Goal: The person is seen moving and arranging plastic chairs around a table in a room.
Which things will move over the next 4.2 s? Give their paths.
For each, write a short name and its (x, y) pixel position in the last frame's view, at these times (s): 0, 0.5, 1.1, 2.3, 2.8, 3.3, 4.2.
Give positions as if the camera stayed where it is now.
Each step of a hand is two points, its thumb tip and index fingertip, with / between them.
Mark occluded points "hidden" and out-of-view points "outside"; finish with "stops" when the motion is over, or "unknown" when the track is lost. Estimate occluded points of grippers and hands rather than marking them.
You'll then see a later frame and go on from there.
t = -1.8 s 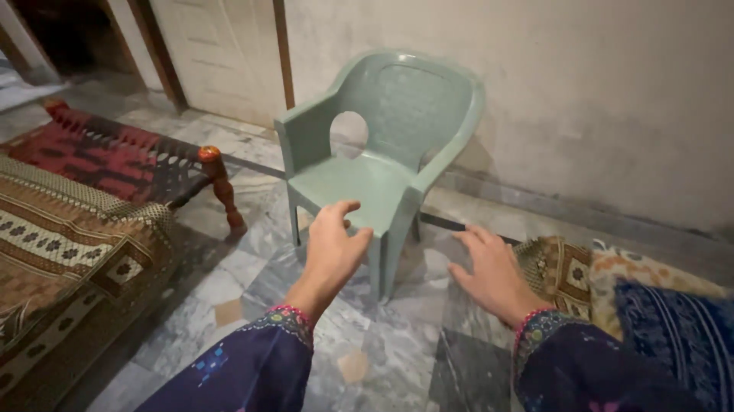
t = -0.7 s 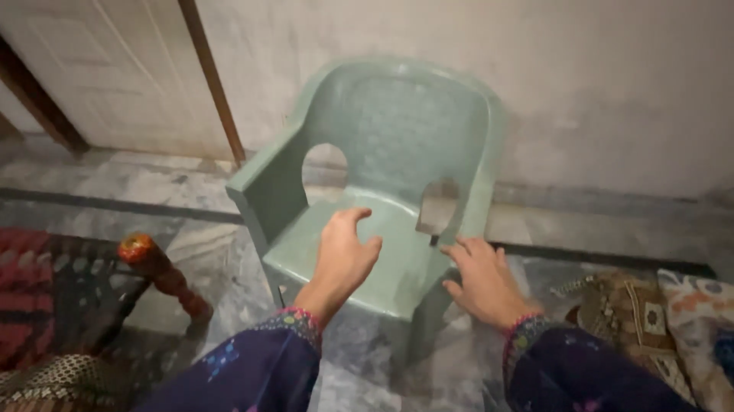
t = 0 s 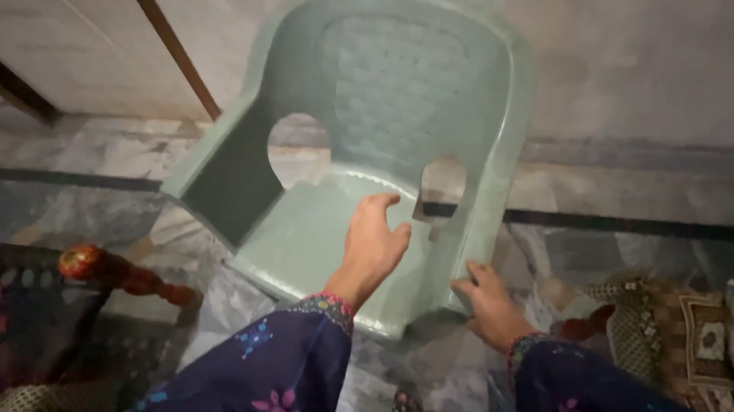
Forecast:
green plastic armchair: (361, 172) (360, 171) (359, 161) (359, 167) (356, 157) (355, 150) (357, 139)
left hand: (404, 224)/(394, 198) (403, 221)/(393, 196) (387, 232)/(379, 209) (279, 240)/(294, 204) (219, 241)/(248, 220) (206, 216)/(214, 211) (204, 210)/(219, 204)
right hand: (471, 326)/(452, 281) (461, 313)/(437, 277) (487, 259)/(460, 235) (478, 267)/(456, 246) (473, 250)/(467, 235) (467, 241)/(464, 224) (471, 235)/(470, 221)

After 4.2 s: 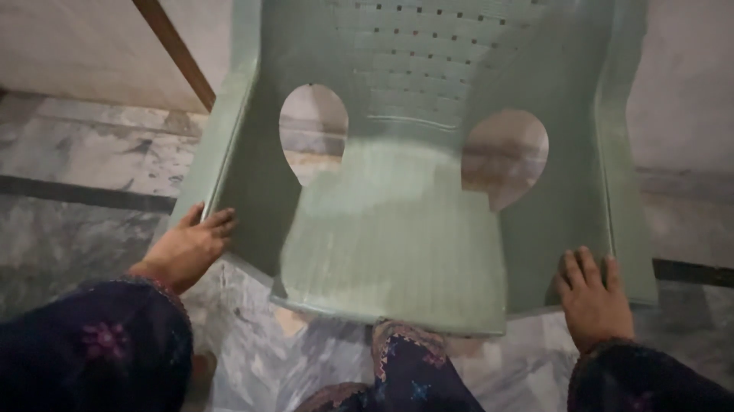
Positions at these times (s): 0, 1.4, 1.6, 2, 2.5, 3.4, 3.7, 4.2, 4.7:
green plastic armchair: (407, 149) (424, 143) stops
left hand: (207, 250)/(225, 237) (505, 238)/(514, 206) (610, 255)/(626, 225) outside outside outside outside outside outside
right hand: (571, 298)/(562, 274) outside outside outside outside outside outside outside outside

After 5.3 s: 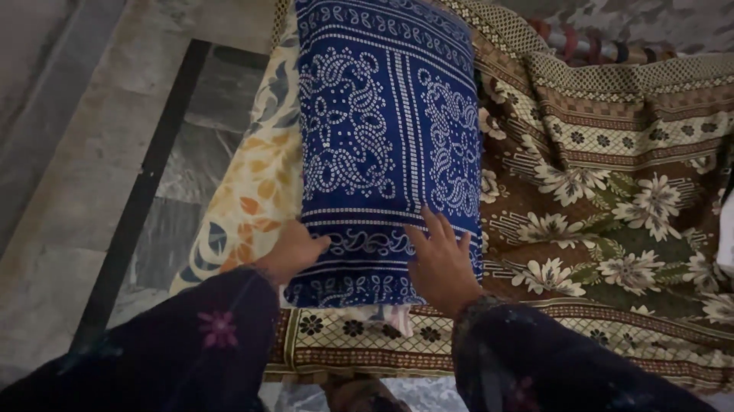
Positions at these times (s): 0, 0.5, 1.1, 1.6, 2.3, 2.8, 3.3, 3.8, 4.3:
blue paisley pillow: (388, 149) (391, 143) (358, 173) (333, 241) (247, 407) outside outside hidden hidden
left hand: (328, 241)/(318, 234) (361, 219)/(359, 215) (304, 219)/(314, 206) (247, 326)/(246, 283) outside outside unknown
right hand: (417, 263)/(410, 226) (388, 299)/(406, 224) (362, 335)/(399, 267) (341, 401)/(372, 322) outside outside unknown

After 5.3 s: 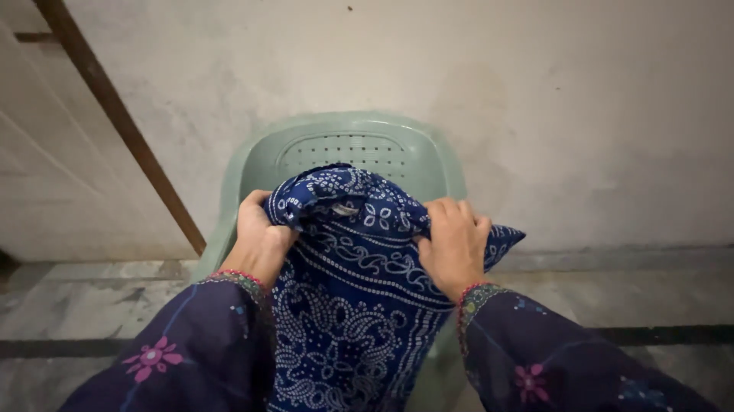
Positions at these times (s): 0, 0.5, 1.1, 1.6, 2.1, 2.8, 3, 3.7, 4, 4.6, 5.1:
blue paisley pillow: (356, 292) (331, 280) (331, 280) (331, 280) (331, 280) (331, 280) (331, 280) (331, 280) hidden hidden hidden
left hand: (276, 189)/(284, 183) (275, 122)/(281, 125) (309, 178)/(315, 176) (323, 178)/(329, 175) (347, 186)/(357, 181) (446, 237)/(454, 234) (480, 254)/(487, 252) (601, 285)/(607, 287) (650, 295)/(658, 299) outside outside
right hand: (420, 238)/(423, 209) (384, 218)/(388, 192) (395, 233)/(394, 220) (414, 236)/(416, 221) (447, 259)/(452, 236) (599, 369)/(618, 344) outside/(678, 386) outside outside outside outside

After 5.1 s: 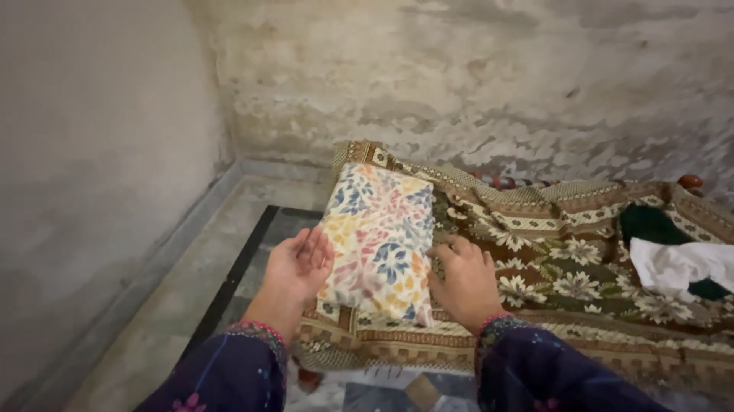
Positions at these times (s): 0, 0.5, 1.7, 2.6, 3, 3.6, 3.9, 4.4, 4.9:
white leaf-print pillow: (376, 240) (376, 240) (376, 240) (376, 240) (392, 221) (386, 213) (378, 205) (396, 220) (449, 261)
left hand: (302, 236)/(308, 232) (324, 221)/(328, 222) (318, 234)/(320, 238) (329, 292)/(327, 279) (330, 299)/(333, 310) (343, 272)/(347, 279) (349, 254)/(358, 257) (388, 220)/(398, 222) (396, 227)/(407, 226)
right hand: (431, 276)/(432, 254) (451, 257)/(448, 240) (410, 252)/(408, 238) (398, 281)/(395, 269) (401, 282)/(400, 268) (398, 281)/(399, 266) (392, 286)/(395, 264) (421, 296)/(437, 252) (491, 303)/(489, 299)

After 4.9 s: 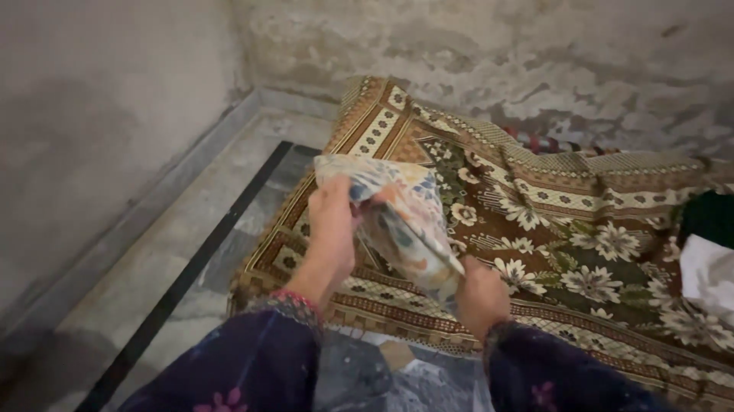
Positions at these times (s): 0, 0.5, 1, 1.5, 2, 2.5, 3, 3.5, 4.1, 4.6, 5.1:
white leaf-print pillow: (396, 223) (394, 248) (377, 298) (365, 380) outside outside hidden hidden hidden hidden hidden
left hand: (344, 175)/(357, 176) (289, 178)/(302, 193) (227, 234)/(250, 251) (170, 318)/(205, 330) outside outside unknown
right hand: (463, 276)/(463, 272) (454, 255)/(460, 254) (443, 274)/(450, 277) outside/(429, 343) outside/(403, 403) outside outside outside outside outside outside

